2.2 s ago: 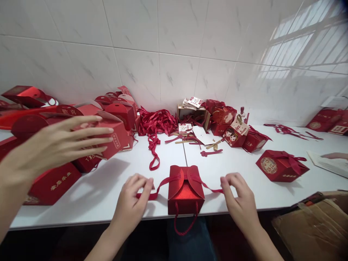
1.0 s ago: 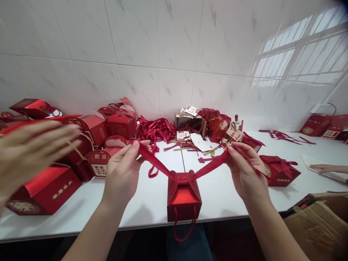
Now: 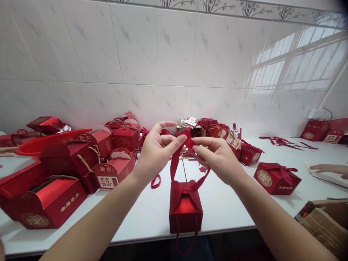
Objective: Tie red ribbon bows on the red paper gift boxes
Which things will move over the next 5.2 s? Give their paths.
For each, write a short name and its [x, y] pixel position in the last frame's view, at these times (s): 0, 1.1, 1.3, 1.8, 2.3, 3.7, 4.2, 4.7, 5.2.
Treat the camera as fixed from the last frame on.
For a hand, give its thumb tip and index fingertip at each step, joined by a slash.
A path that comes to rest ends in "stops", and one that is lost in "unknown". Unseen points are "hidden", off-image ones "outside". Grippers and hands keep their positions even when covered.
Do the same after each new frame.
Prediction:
red satin ribbon: [184, 145] [178, 166] [178, 166] [185, 164] [185, 193] [188, 195] [188, 196] [185, 198] [183, 201]
left hand: [187, 136]/[178, 127] [180, 156]/[181, 147] [180, 154]/[179, 147] [165, 162]/[160, 143] [148, 200]/[146, 198] [182, 200]/[188, 204] [182, 201]/[193, 202] [171, 195]/[173, 197] [174, 196]/[168, 199]
right hand: [191, 146]/[186, 144] [193, 164]/[185, 169] [193, 163]/[186, 165] [215, 161]/[210, 164] [232, 189]/[232, 183] [186, 198]/[187, 207] [194, 204]/[195, 204] [202, 201]/[203, 201] [208, 202]/[208, 203]

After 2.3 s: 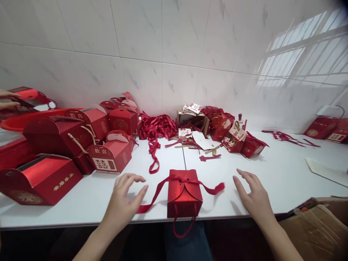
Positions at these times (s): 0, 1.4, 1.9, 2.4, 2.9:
red satin ribbon: [184, 181] [188, 184] [188, 185] [184, 186] [182, 189]
left hand: [145, 186]/[143, 184] [182, 188]/[188, 192] [181, 189]/[193, 191] [169, 183]/[172, 185] [173, 183]/[166, 186]
right hand: [233, 180]/[233, 174] [186, 187]/[186, 196] [194, 194]/[196, 194] [203, 190]/[204, 191] [209, 192]/[209, 193]

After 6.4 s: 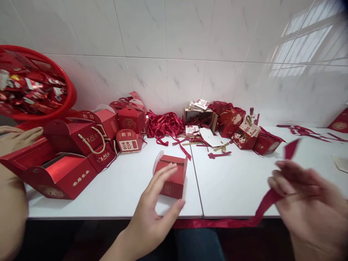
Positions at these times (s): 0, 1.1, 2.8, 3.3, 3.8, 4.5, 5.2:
matte red gift box with double-happiness label: [171, 176] [175, 177] [178, 189] [173, 194] [177, 197] [179, 200] [182, 197]
red satin ribbon: [264, 207] [213, 216] hidden [190, 195] [196, 204] [194, 200] [184, 185]
left hand: [177, 197]/[175, 170] [189, 199]/[193, 190] [193, 210]/[175, 172] [168, 181]/[162, 165] [162, 181]/[160, 168] [166, 171]/[166, 180] [179, 178]/[172, 177]
right hand: [311, 172]/[286, 168] [203, 197]/[196, 192] unknown

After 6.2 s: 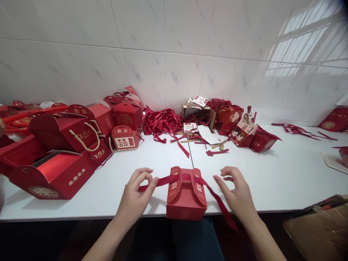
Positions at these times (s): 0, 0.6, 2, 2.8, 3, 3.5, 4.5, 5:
red satin ribbon: [186, 178] [185, 175] [193, 171] [183, 151] [190, 154] [187, 179] [186, 180] [187, 184]
left hand: [157, 179]/[152, 187] [150, 176]/[156, 176] [186, 122]/[188, 117] [181, 142]/[186, 126] [163, 151]/[157, 125] [142, 181]/[143, 179] [181, 182]/[175, 176] [167, 173]/[166, 177]
right hand: [218, 176]/[223, 179] [224, 186]/[218, 180] [217, 122]/[211, 117] [202, 157]/[187, 154] [231, 158]/[225, 149] [244, 186]/[244, 176] [192, 189]/[188, 173] [212, 188]/[220, 198]

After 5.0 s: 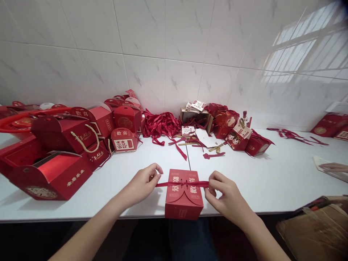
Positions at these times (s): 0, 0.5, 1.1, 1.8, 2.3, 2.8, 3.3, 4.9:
matte red gift box with double-happiness label: [184, 194] [183, 199] [188, 201] [192, 197] [191, 194] [190, 202] [259, 171] hidden
red satin ribbon: [184, 184] [185, 181] [187, 182] [191, 183] [192, 181] [192, 192] [265, 159] hidden
left hand: [164, 174]/[163, 178] [184, 178]/[187, 185] [178, 188]/[191, 184] [175, 181]/[175, 186] [174, 178]/[167, 186] [173, 181]/[172, 188] [168, 160]/[170, 154] [124, 228]/[128, 207]
right hand: [208, 189]/[215, 198] [190, 184]/[187, 192] [189, 191]/[189, 193] [204, 187]/[206, 188] [210, 185]/[211, 181] [206, 230]/[198, 175] [247, 179]/[278, 168] unknown

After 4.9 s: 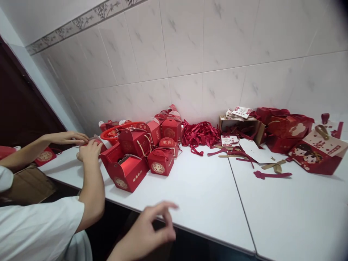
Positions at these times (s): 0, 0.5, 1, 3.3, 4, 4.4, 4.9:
shiny red gift box with rope handle: [161, 161] [170, 163] [252, 211] [242, 209] [244, 217] [242, 214] [234, 210]
red satin ribbon: hidden hidden [318, 260] [289, 236] [270, 234] [222, 186] [233, 195]
left hand: [176, 229]/[177, 208] [175, 158]/[164, 150] [220, 226]/[221, 229] [222, 179]/[221, 179] [223, 180]/[223, 186] [183, 171]/[184, 170] [222, 187]/[214, 195]

